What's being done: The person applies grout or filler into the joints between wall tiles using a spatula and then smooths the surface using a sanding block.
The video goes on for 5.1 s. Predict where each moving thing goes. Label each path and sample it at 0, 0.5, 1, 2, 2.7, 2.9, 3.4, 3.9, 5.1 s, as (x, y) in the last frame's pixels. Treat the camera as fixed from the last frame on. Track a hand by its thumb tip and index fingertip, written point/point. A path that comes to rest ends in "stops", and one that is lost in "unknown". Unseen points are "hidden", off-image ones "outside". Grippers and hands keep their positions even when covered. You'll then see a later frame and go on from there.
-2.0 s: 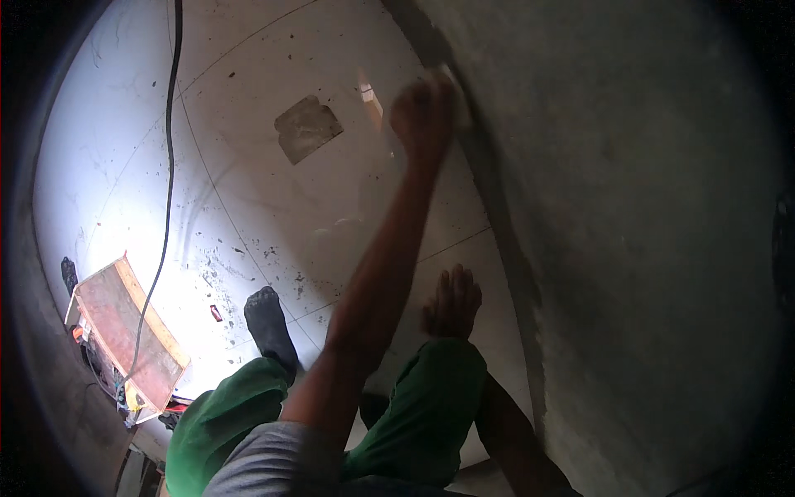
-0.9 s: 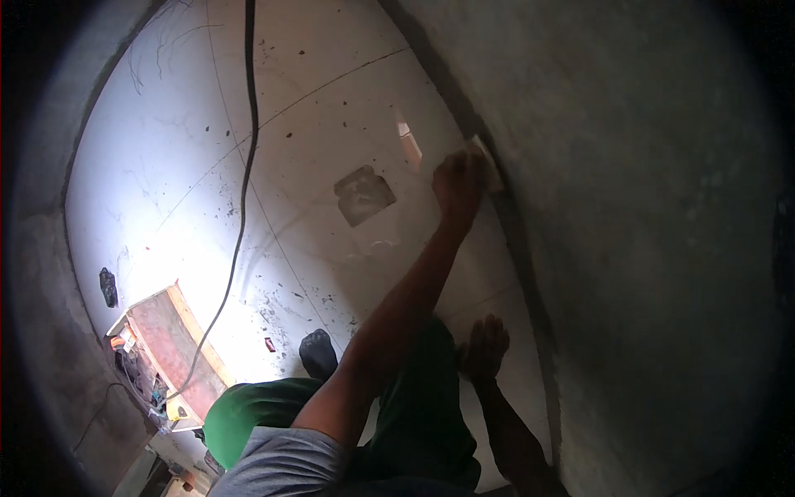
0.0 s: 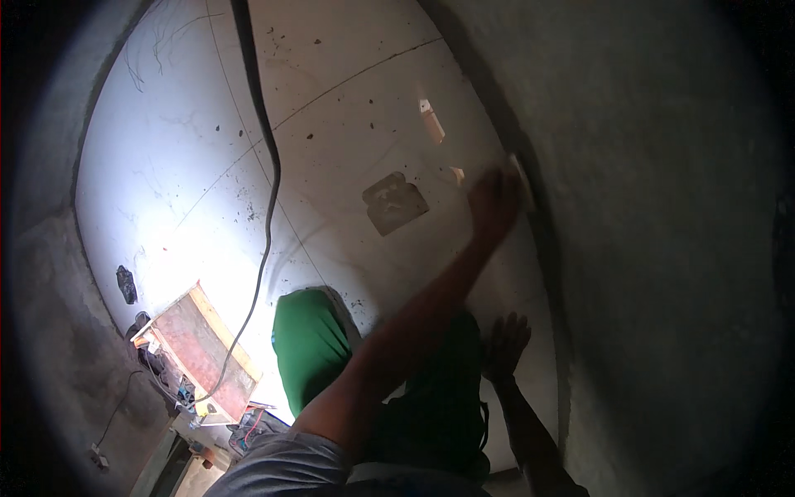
small tan sanding block: (519, 183) (518, 175) (462, 59) (508, 145) (472, 57) (453, 38) (462, 39) (512, 116) (510, 142)
left hand: (504, 162)/(501, 164) (507, 170)/(503, 177) (466, 67)/(458, 75) (496, 103)/(487, 109) (453, 34)/(447, 53) (450, 29)/(447, 48) (446, 25)/(442, 35) (497, 104)/(485, 98) (520, 157)/(508, 151)
right hand: (484, 336)/(500, 316) (456, 279)/(469, 249) (450, 266)/(460, 233) (453, 264)/(467, 234) (453, 264)/(464, 232) (453, 263)/(464, 232) (454, 266)/(466, 233) (455, 267)/(468, 235) (453, 264)/(474, 233)

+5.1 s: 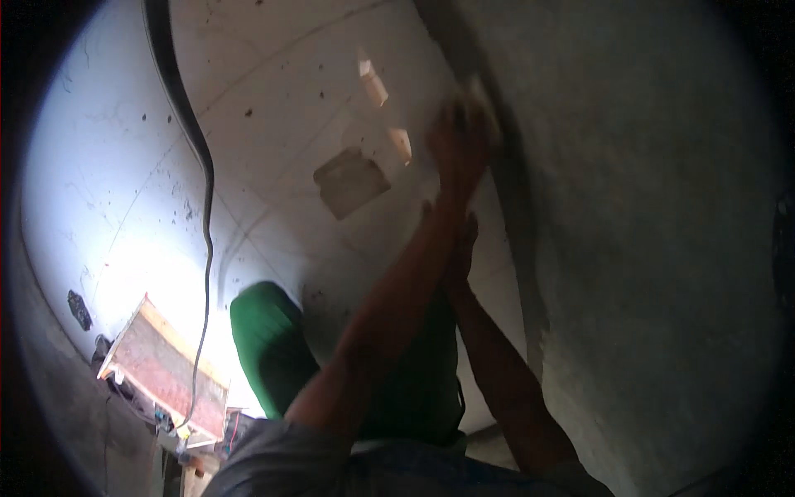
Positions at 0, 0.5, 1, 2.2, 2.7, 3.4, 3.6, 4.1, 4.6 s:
small tan sanding block: (482, 112) (521, 219) outside outside (234, 92) stops
flat gray spatula blade: (352, 183) (352, 183) (352, 183) (352, 183) (352, 183) (396, 52) (402, 50) (387, 22) outside
left hand: (491, 127)/(474, 119) (505, 171)/(486, 158) (448, 44)/(436, 57) outside/(372, 4) (335, 181)/(318, 143) (369, 67)/(378, 42) (361, 47)/(367, 28) (350, 36)/(359, 19) outside

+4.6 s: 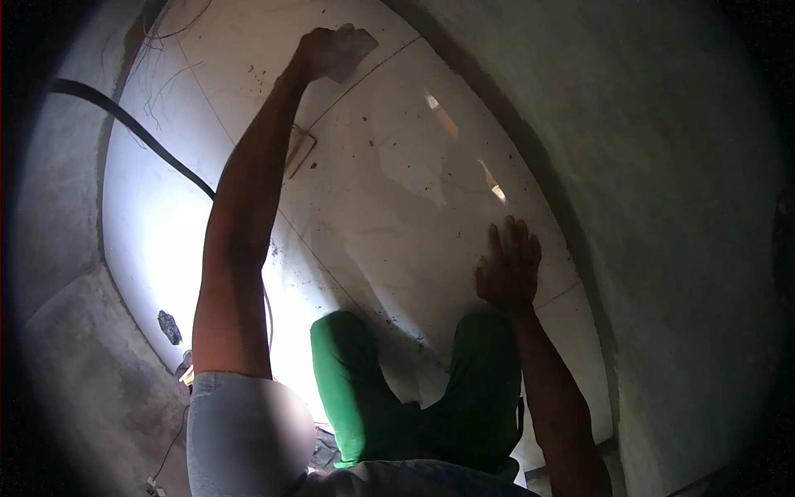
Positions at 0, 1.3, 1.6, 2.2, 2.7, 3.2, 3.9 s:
flat gray spatula blade: (353, 52) (339, 68) (354, 57) (380, 38) (423, 83) (431, 61) (458, 109)
left hand: (359, 55)/(356, 39) (344, 65)/(330, 66) (359, 59)/(350, 44) (386, 52)/(384, 28) (425, 97)/(408, 94) (435, 71)/(425, 81) (460, 92)/(437, 98)

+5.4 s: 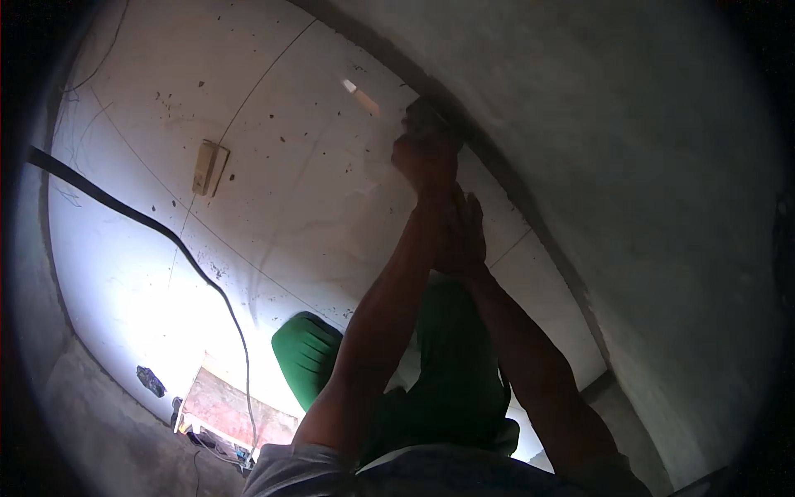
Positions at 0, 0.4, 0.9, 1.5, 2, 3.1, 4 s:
small tan sanding block: (210, 168) (210, 168) (210, 168) (210, 168) (210, 168) (210, 168) (306, 73)
flat gray spatula blade: (430, 122) (446, 135) (316, 49) (324, 46) (320, 40) (329, 48) (235, 272)
left hand: (433, 126)/(433, 145) (446, 136)/(443, 151) (321, 48)/(312, 58) (345, 30)/(330, 53) (336, 33)/(324, 49) (342, 51)/(333, 66) (292, 68)/(289, 74)

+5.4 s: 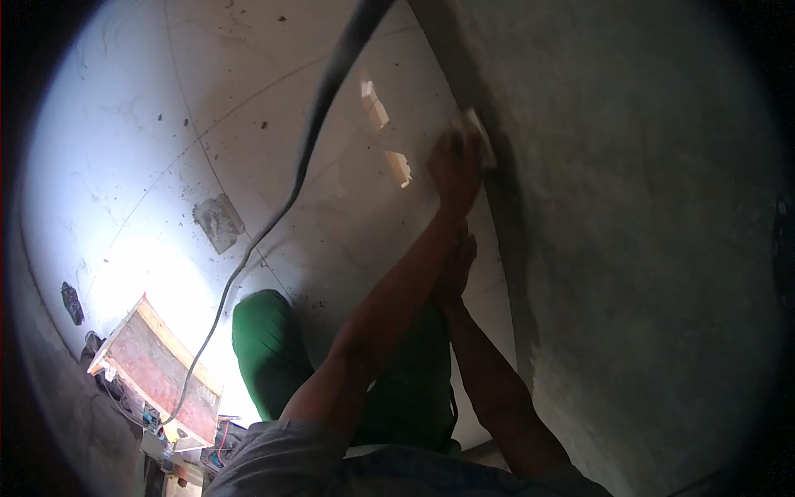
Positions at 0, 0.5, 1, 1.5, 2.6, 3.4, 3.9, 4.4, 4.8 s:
small tan sanding block: (477, 138) (458, 48) (491, 153) (494, 192) (458, 74) (492, 194) (497, 180) (506, 196) (484, 128)
left hand: (476, 112)/(463, 124) (454, 62)/(446, 74) (490, 168)/(476, 161) (487, 159)/(474, 149) (466, 111)/(457, 112) (496, 211)/(482, 199) (486, 190)/(473, 190) (496, 174)/(478, 170) (479, 136)/(466, 143)

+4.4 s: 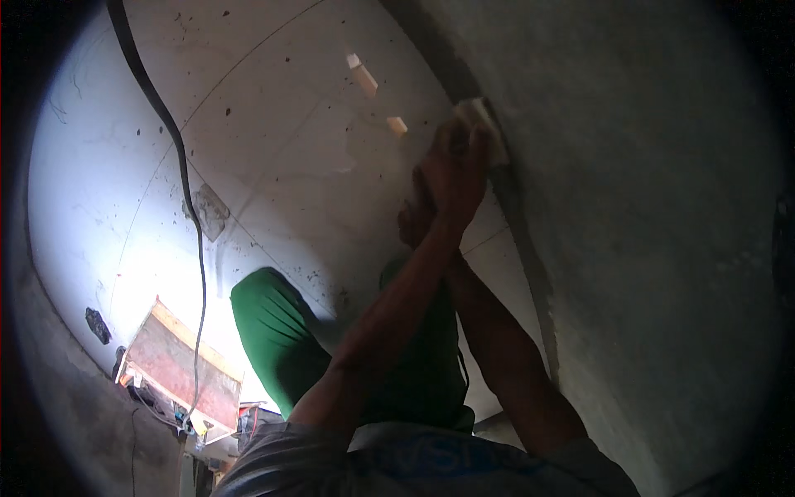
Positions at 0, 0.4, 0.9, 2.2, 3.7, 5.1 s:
small tan sanding block: (483, 130) (443, 63) (457, 86) (476, 108) (510, 227) (486, 150)
left hand: (470, 109)/(452, 110) (444, 73)/(433, 84) (436, 64)/(421, 70) (468, 124)/(456, 125) (504, 200)/(499, 202) (470, 130)/(460, 132)
right hand: (405, 209)/(424, 172) (401, 208)/(423, 170) (407, 206)/(420, 170) (406, 209)/(426, 170) (462, 266)/(490, 253) (469, 276)/(494, 259)

